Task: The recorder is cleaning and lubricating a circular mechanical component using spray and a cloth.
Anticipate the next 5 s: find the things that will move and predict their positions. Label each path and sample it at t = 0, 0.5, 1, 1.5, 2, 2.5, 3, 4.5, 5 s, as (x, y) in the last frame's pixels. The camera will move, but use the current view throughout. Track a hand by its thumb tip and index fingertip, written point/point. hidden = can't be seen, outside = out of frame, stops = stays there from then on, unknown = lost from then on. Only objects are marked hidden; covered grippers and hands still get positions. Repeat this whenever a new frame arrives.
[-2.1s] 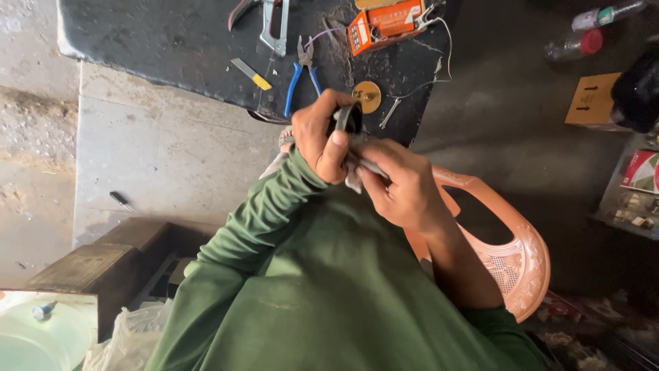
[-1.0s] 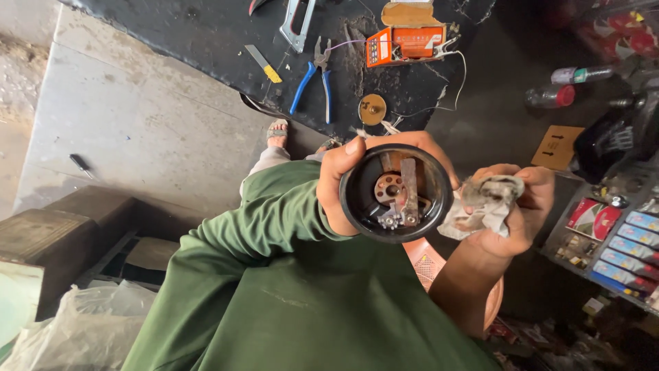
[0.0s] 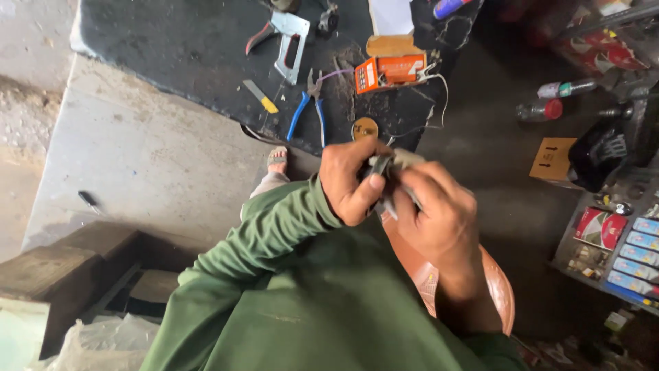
black round horn housing: (377, 171) (376, 180) (386, 240) (395, 213) (312, 143) (276, 139) (285, 126) hidden (364, 117)
dirty off-white rag: (399, 175) (450, 182) (441, 178) (432, 165) (383, 131) (233, 61) (233, 61) (332, 102) (350, 117)
rusty metal diaphragm disc: (364, 130) (364, 130) (364, 130) (364, 130) (364, 130) (364, 130) (360, 127) (390, 131) (402, 126)
left hand: (381, 180)/(389, 157) (325, 129)/(407, 151) (317, 186)/(413, 201) (329, 176)/(415, 190) (273, 130)/(318, 131) (235, 131)/(282, 131) (260, 118)/(283, 117) (345, 131)/(343, 117) (402, 150)/(400, 130)
right hand: (404, 174)/(405, 164) (473, 168)/(484, 155) (456, 167)/(472, 146) (447, 159)/(463, 138) (401, 121)/(400, 86) (349, 87)/(354, 69) (355, 147)/(372, 114) (380, 155)/(392, 102) (427, 118)/(380, 112)

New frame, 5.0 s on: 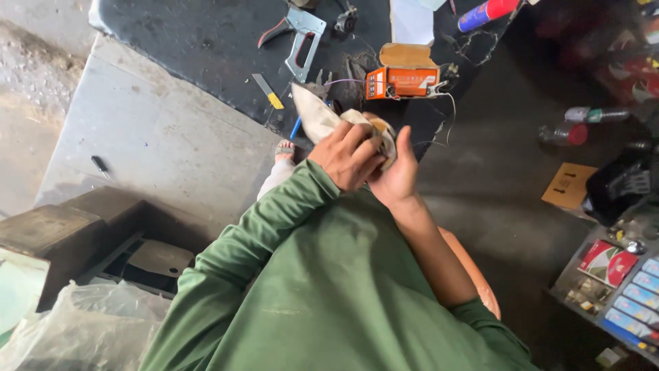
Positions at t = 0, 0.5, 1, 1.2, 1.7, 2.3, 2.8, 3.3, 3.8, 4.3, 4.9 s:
dirty off-white rag: (324, 116) (391, 137) (304, 124) (295, 137) (388, 157) (360, 139) (381, 194) (388, 186) (417, 118) (383, 144) (410, 154)
rusty metal diaphragm disc: (381, 136) (402, 147) (387, 162) (395, 160) (421, 154) (468, 144) (420, 155) (386, 140) (381, 153) (390, 183) (396, 176)
left hand: (380, 161)/(379, 140) (380, 107)/(391, 113) (405, 147)/(397, 132) (411, 126)/(400, 121) (397, 140)/(401, 127) (318, 77)/(349, 100) (376, 128)/(409, 120) (324, 102)/(376, 74) (353, 104)/(392, 109) (382, 130)/(401, 174) (380, 126)/(400, 162)
right hand: (411, 132)/(366, 116) (405, 156)/(393, 105) (417, 116)/(404, 128) (420, 127)/(392, 122) (425, 108)/(394, 103) (508, 120)/(468, 88) (453, 124)/(420, 99) (426, 183)/(421, 171) (384, 143)/(388, 141) (385, 159)/(391, 154) (403, 165)/(402, 157)

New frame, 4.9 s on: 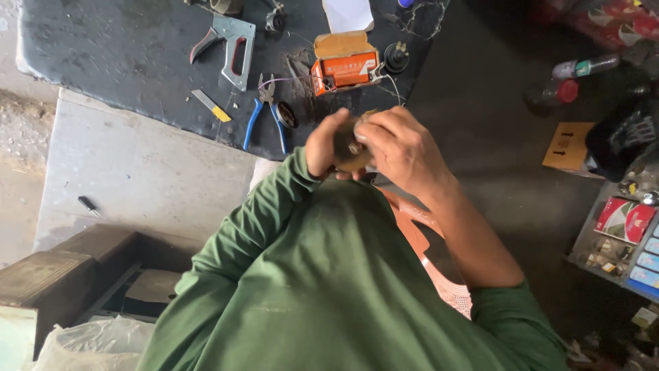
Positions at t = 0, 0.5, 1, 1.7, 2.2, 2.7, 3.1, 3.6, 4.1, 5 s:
dirty off-white rag: (364, 124) (364, 115) (360, 149) (362, 130) (332, 137) (377, 161) (451, 178) (380, 170) (367, 180) (343, 113)
rusty metal diaphragm disc: (352, 147) (343, 122) (348, 131) (348, 140) (339, 161) (344, 144) (356, 163) (364, 150) (348, 156) (228, 98)
left hand: (341, 108)/(371, 140) (319, 104)/(349, 107) (325, 106)/(365, 114) (328, 110)/(366, 125) (318, 106)/(362, 138) (306, 99)/(369, 140) (298, 91)/(402, 169) (339, 119)/(387, 136) (334, 152)/(337, 127) (208, 92)/(224, 90)
right hand: (366, 139)/(361, 130) (344, 156)/(335, 145) (349, 159)/(339, 145) (373, 130)/(365, 122) (342, 151)/(330, 144) (384, 154)/(380, 149) (475, 157)/(481, 143) (384, 154)/(387, 140) (360, 174)/(359, 162) (334, 144)/(356, 128)

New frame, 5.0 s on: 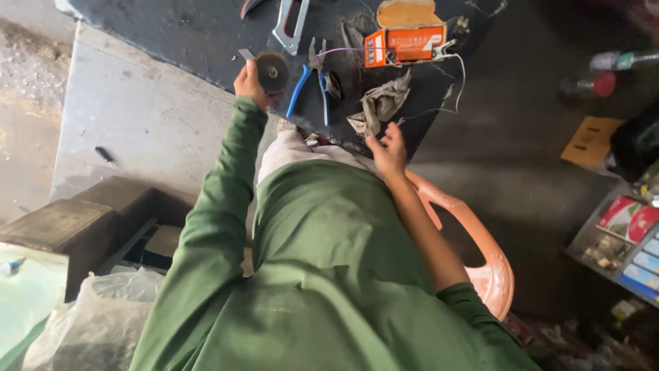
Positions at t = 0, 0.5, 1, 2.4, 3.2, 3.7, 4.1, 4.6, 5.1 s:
rusty metal diaphragm disc: (271, 72) (270, 58) stops
purple wire: (341, 49) (341, 49) (344, 59) (341, 51) (343, 43) (344, 41) (342, 36) stops
white wire: (463, 80) (463, 80) (463, 80) (447, 132) (449, 127) (450, 122) (438, 114) (447, 124) (436, 117)
left hand: (247, 60)/(262, 60) (257, 66)/(252, 64) (328, 74)/(323, 69) (325, 73)/(324, 74) (327, 71)/(325, 70) stops
right hand: (369, 136)/(393, 122) (365, 158)/(369, 152) (422, 147)/(434, 142) (389, 175)/(383, 184) (372, 134)/(370, 123) (371, 149)/(366, 142) (354, 135)/(349, 135) (375, 130)/(375, 120) (349, 139)/(346, 132)

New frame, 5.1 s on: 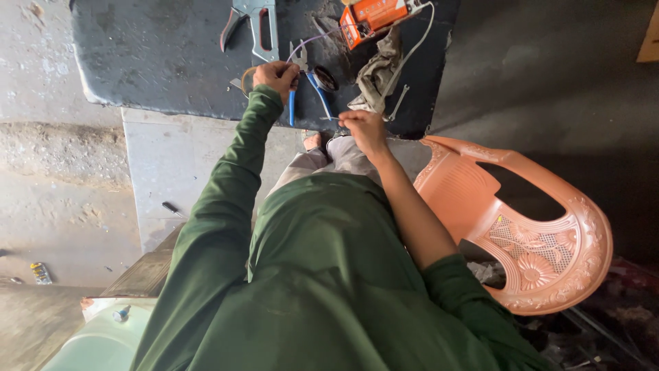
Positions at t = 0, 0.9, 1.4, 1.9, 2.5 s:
dirty off-white rag: (379, 72) (379, 72) (379, 72) (379, 72) (397, 47)
white wire: (410, 58) (417, 52) (437, 49) (431, 31) (455, 13)
left hand: (295, 66)/(295, 68) (295, 68)/(294, 71) (281, 70)/(277, 74) (286, 59)/(254, 39) (401, 68)/(397, 54)
right hand: (345, 121)/(340, 115) (356, 118)/(351, 114) (403, 111)/(400, 105) (434, 80)/(435, 74) (446, 57)/(442, 59)

